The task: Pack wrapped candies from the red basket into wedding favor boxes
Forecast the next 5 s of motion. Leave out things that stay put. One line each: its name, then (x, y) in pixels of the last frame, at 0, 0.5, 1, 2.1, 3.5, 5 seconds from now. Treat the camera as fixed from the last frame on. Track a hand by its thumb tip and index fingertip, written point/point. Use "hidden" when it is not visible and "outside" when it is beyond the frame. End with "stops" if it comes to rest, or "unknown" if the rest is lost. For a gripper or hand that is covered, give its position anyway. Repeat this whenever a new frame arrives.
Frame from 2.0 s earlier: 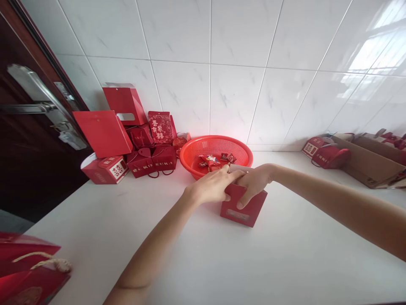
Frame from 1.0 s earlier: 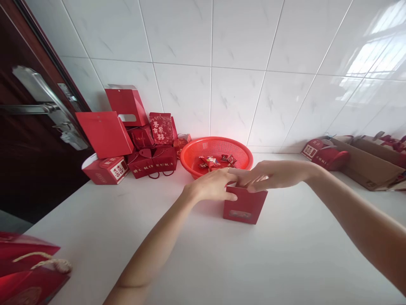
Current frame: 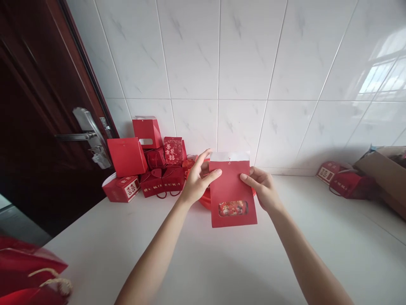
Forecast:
red favor box with clear window: (232, 191) (235, 201) (237, 209) (234, 200) (235, 197) (231, 197)
left hand: (222, 169)/(214, 150) (229, 178)/(228, 171) (227, 181)/(228, 174) (222, 172)/(223, 161) (226, 168)/(227, 173) (226, 168)/(222, 172)
right hand: (241, 174)/(247, 183) (243, 174)/(237, 170) (243, 176)/(237, 171) (247, 172)/(245, 182) (245, 170)/(245, 180) (244, 172)/(242, 183)

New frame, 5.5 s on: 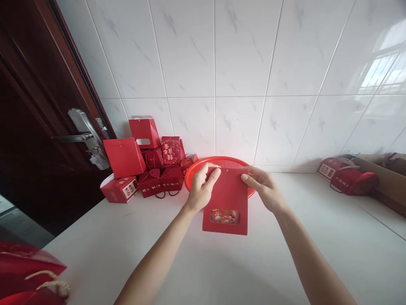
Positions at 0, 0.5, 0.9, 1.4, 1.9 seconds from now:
red favor box with clear window: (226, 201) (234, 195) (232, 199) (231, 203) (247, 202)
left hand: (222, 168)/(220, 175) (223, 168)/(207, 183) (221, 168)/(206, 183) (223, 169)/(207, 183) (233, 178)/(232, 183)
right hand: (242, 173)/(234, 176) (250, 170)/(246, 178) (249, 171)/(241, 174) (252, 175)/(250, 188) (257, 176)/(267, 190)

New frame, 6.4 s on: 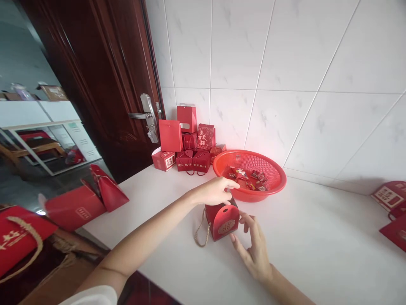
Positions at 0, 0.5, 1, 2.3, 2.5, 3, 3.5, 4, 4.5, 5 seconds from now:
red favor box with rope handles: (221, 219) (226, 216) (233, 215) (231, 225) (233, 229) (232, 226) (229, 227) (231, 221) stops
left hand: (231, 201)/(241, 193) (228, 206)/(228, 214) (216, 197)/(229, 197) (227, 212)/(229, 199) (226, 247)/(229, 202) (224, 229)/(229, 200) (221, 230)/(232, 205) (228, 211)/(233, 198) (241, 192)/(241, 188) (249, 181)/(256, 171)
right hand: (236, 230)/(238, 212) (228, 224)/(228, 205) (252, 212)/(243, 201) (241, 243)/(236, 236) (245, 265)/(238, 219) (237, 248)/(237, 215) (228, 254)/(238, 224) (223, 260)/(234, 212) (259, 200)/(265, 213) (251, 212)/(257, 219)

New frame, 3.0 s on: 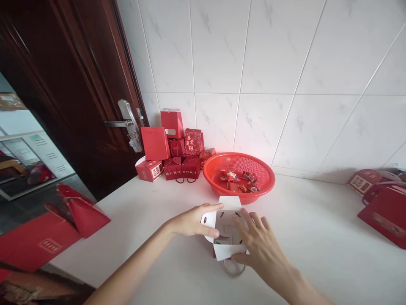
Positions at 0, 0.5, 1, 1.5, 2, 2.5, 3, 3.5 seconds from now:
left hand: (220, 238)/(222, 206) (216, 240)/(226, 211) (222, 219)/(226, 203) (234, 196)/(233, 191) (241, 184)/(246, 172) (249, 199)/(251, 190) (231, 187)/(231, 186) (241, 197)/(244, 199)
right hand: (234, 256)/(232, 221) (225, 264)/(233, 230) (220, 272)/(228, 218) (252, 202)/(258, 214) (245, 215)/(251, 221) stops

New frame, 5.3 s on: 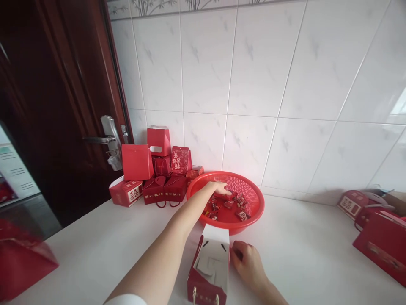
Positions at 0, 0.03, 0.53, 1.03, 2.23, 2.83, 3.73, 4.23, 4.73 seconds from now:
red and white wrapped candy: hidden hidden hidden hidden (233, 200) (262, 222) (264, 215) (253, 228) (246, 245)
left hand: (230, 199)/(229, 187) (230, 199)/(229, 187) (219, 199)/(224, 197) (224, 195)/(222, 193) (239, 196)/(241, 192) (266, 211)/(274, 209) (238, 206)/(231, 201) (219, 214)/(226, 204) (231, 195)/(233, 190)
right hand: (233, 251)/(237, 260) (233, 251)/(237, 260) (234, 251)/(237, 261) (233, 251)/(237, 258) (232, 238)/(240, 254) (266, 219)/(256, 224) (260, 215)/(260, 222) (250, 235)/(246, 234) (242, 253)/(241, 253)

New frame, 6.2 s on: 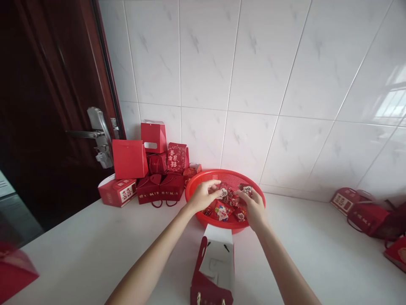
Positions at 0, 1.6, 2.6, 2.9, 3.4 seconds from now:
red wrapped candy: (223, 193) (232, 192) stops
right hand: (235, 189)/(239, 193) (236, 191)/(241, 192) (232, 197)/(234, 193) (235, 197)/(239, 195) (236, 195)/(242, 195)

